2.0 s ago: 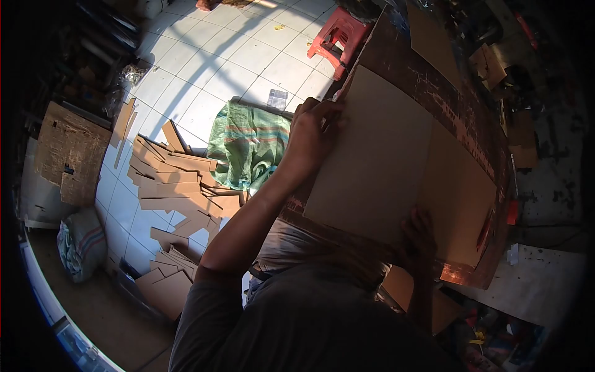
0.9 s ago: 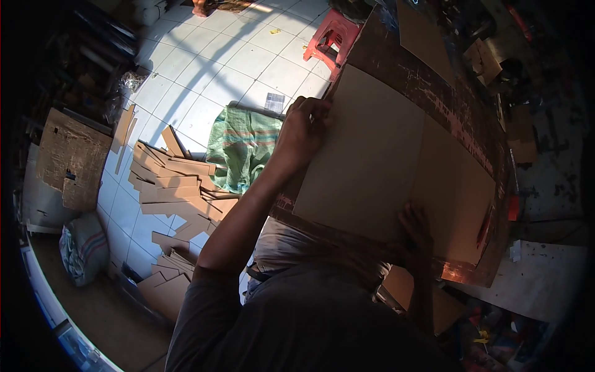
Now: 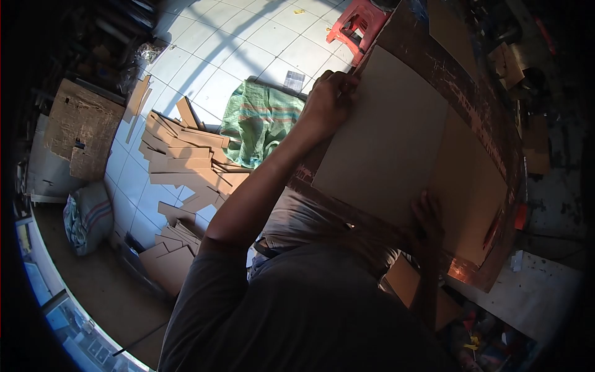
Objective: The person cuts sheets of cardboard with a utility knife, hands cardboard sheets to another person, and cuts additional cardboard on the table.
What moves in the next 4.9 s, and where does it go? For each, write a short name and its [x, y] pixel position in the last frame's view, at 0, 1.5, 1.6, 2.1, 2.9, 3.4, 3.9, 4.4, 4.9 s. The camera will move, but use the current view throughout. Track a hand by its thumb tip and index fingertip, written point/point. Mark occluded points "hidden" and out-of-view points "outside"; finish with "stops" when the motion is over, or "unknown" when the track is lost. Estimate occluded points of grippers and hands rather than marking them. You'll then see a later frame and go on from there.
red utility knife: [492, 226] [492, 226] [492, 226] [492, 226] [492, 226] [492, 226] [492, 226] [494, 224] [472, 165]
left hand: [357, 93]/[354, 81] [396, 111]/[407, 91] [419, 128]/[430, 112] [438, 137]/[442, 114] [439, 136]/[443, 113] [440, 138]/[447, 129] [438, 133]/[439, 119] [434, 129]/[438, 109] [435, 131]/[439, 110]
right hand: [398, 231]/[413, 201] [406, 231]/[423, 203] [407, 232]/[423, 204] [408, 233]/[424, 206] [407, 239]/[414, 221] [405, 239]/[414, 219] [487, 227]/[496, 224] [489, 226]/[491, 232] [469, 175]/[476, 164]

